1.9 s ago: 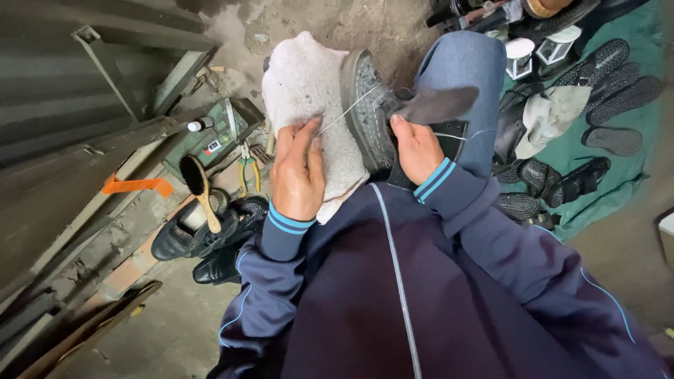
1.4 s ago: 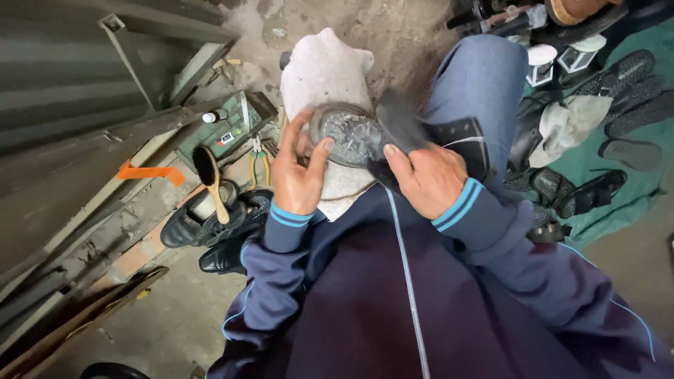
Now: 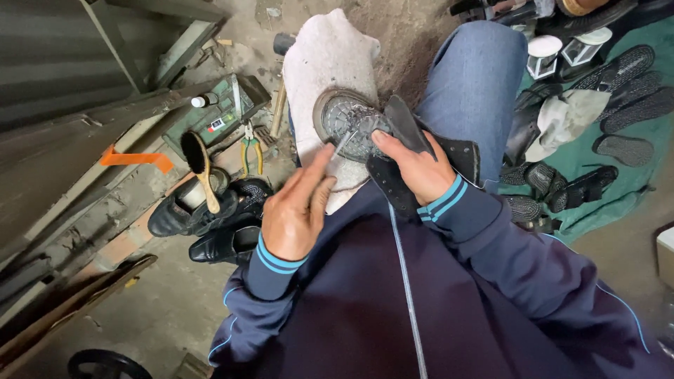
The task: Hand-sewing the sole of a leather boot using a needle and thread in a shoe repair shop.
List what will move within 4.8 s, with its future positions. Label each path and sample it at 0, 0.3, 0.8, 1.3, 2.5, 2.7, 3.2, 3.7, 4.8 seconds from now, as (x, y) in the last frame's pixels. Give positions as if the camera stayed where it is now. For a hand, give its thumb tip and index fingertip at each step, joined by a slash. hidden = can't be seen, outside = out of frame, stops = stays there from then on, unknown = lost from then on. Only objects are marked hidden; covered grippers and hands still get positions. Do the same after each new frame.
black leather boot: (392, 142) (393, 141) (390, 141) (389, 145) (406, 146) (404, 146) (405, 150) (411, 147) (399, 137)
wooden-handled sewing awl: (337, 151) (346, 151) (347, 151) hidden hidden hidden (298, 168) (293, 171) hidden
white sewing thread: (350, 131) (350, 131) (350, 131) hidden (535, 113) (520, 115) (465, 147) (444, 138) (419, 149)
left hand: (332, 177)/(334, 143) (331, 183)/(344, 159) (332, 181)/(345, 159) (336, 169)/(353, 146) (335, 152)/(345, 136) (334, 154)/(344, 136) (401, 170)/(383, 118) (380, 131)/(365, 115) (348, 100)/(317, 57)
right hand: (364, 129)/(375, 118) (367, 130)/(375, 119) (376, 130)/(378, 122) (359, 143)/(361, 142) (559, 107)/(594, 78) (511, 120)/(541, 88) (428, 127)/(444, 134) (492, 75)/(469, 94) (451, 156)/(451, 154)

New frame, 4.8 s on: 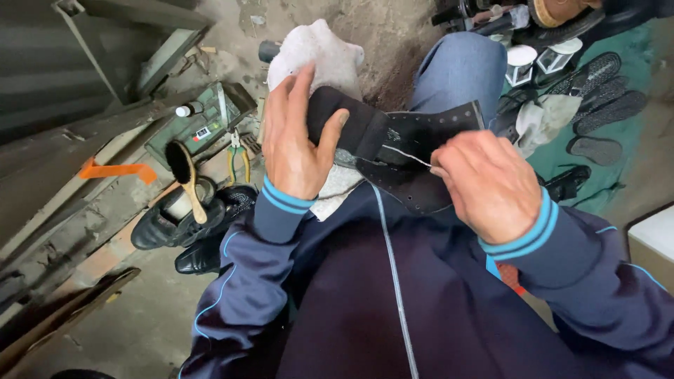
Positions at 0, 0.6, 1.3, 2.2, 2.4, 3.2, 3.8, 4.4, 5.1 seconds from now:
black leather boot: (390, 145) (381, 147) (377, 140) (382, 135) (389, 131) (397, 127) (391, 119) (391, 128) (439, 215)
wooden-handled sewing awl: hidden hidden hidden hidden hidden (336, 136) (300, 201) (286, 192) (338, 218)
white sewing thread: (409, 156) (398, 165) (385, 156) (389, 139) (394, 130) (341, 130) (355, 127) (337, 140) (372, 179)
left hand: (339, 110)/(308, 69) (324, 163)/(300, 145) (328, 148)/(322, 156) (335, 128)/(325, 135) (341, 125)/(335, 130) (335, 146)/(324, 149) (300, 209)/(301, 195) (302, 182)/(303, 183) (358, 208)/(349, 194)
right hand: (440, 163)/(439, 161) (440, 182)/(429, 192) (382, 157)/(373, 142) (395, 144)/(389, 142) (397, 139)/(386, 137) (362, 142)/(386, 135) (362, 107)/(374, 108) (374, 119)/(378, 131) (424, 182)/(409, 166)

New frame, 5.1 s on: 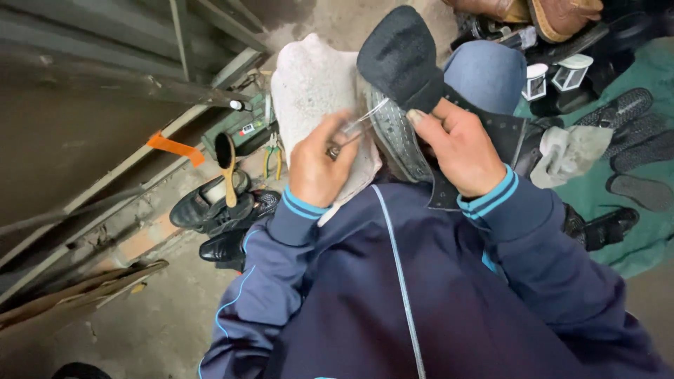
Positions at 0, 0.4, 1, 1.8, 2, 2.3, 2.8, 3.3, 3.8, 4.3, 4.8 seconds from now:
black leather boot: (416, 121) (419, 146) (388, 153) (389, 111) (382, 96) (390, 69) (390, 78) (399, 73) (397, 92) (396, 103) (396, 103)
wooden-handled sewing awl: (337, 145) (321, 171) (329, 169) (304, 130) (290, 96) (285, 116) (292, 128) (331, 80) (316, 70) (324, 113) (334, 112)
white sewing thread: (369, 113) (377, 138) (369, 136) (352, 90) (338, 63) (368, 68) (347, 93) (440, 117) (369, 38) (363, 82) (368, 88)
left hand: (355, 138)/(348, 124) (343, 159)/(338, 136) (353, 166)/(358, 152) (321, 127)/(317, 101) (305, 93)/(302, 74) (305, 115)/(306, 103) (290, 127)/(294, 114) (346, 76)/(351, 62) (333, 64)/(328, 59) (334, 112)/(331, 104) (346, 106)/(348, 105)
right hand: (410, 108)/(401, 102) (416, 134)/(404, 126) (393, 147)/(388, 136) (393, 106)/(397, 119) (386, 102)/(389, 117) (381, 84)/(382, 99) (407, 104)/(401, 107) (524, 155)/(517, 156) (380, 100)/(381, 48) (425, 87)/(424, 76) (448, 112)/(445, 112)

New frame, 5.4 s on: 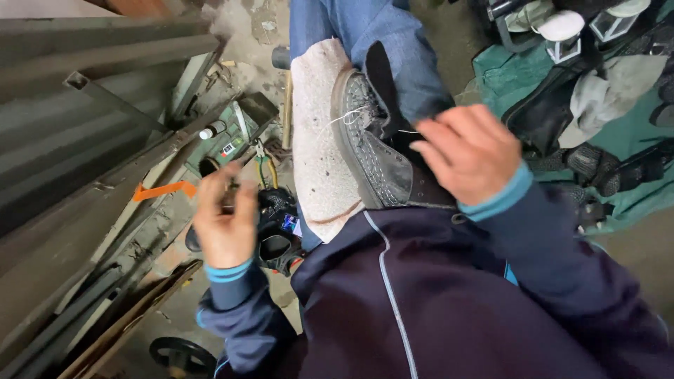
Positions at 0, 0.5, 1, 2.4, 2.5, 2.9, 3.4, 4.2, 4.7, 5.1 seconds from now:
black leather boot: (381, 147) (381, 147) (381, 147) (386, 131) (378, 135) (369, 153) (371, 148) (381, 135) stops
wooden-handled sewing awl: (230, 197) (324, 145) (342, 146) (335, 160) (316, 162) (309, 174) (300, 153) (299, 181) (284, 194) (335, 149)
white sewing thread: (350, 116) (348, 123) (423, 144) (364, 121) (381, 129) (453, 162) (453, 162) (338, 139) stops
left hand: (250, 184)/(242, 169) (337, 140)/(334, 127) (345, 143)/(355, 126) (351, 140)/(352, 122) (335, 141)/(317, 127) (326, 152)/(312, 149) (325, 128)/(317, 133) (318, 162)/(317, 159) (298, 175)/(298, 156) (322, 181)/(331, 158)
right hand: (419, 140)/(423, 127) (428, 142)/(433, 149) (462, 136)/(459, 151) (372, 136)/(376, 126) (363, 151)/(365, 137) (355, 177)/(358, 148) (370, 135)/(370, 127) (368, 137)/(380, 129) (364, 141)/(375, 128) (362, 153)/(370, 130)

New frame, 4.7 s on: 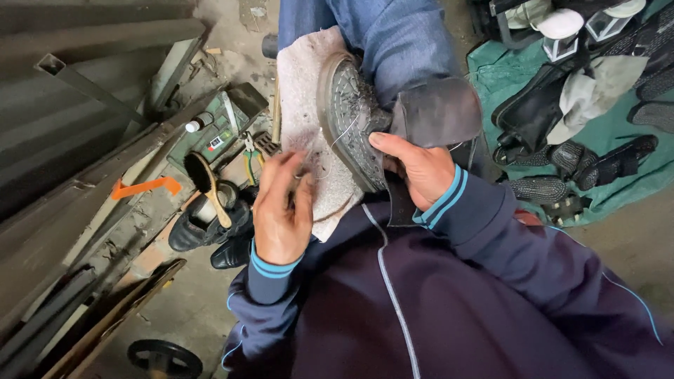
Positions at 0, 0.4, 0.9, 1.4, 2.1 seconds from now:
black leather boot: (385, 133) (387, 136) (387, 135) (366, 137) (377, 134)
wooden-handled sewing awl: (292, 194) (346, 147) (350, 143) (336, 148) hidden
left hand: (307, 173)/(307, 153) (332, 180)/(342, 156) (332, 175)/(349, 153) (309, 176)/(332, 154) (325, 153)/(345, 135)
right hand: (372, 138)/(380, 125) (369, 151)/(377, 126) (369, 147)/(376, 123) (336, 158)/(345, 130) (353, 149)/(350, 133)

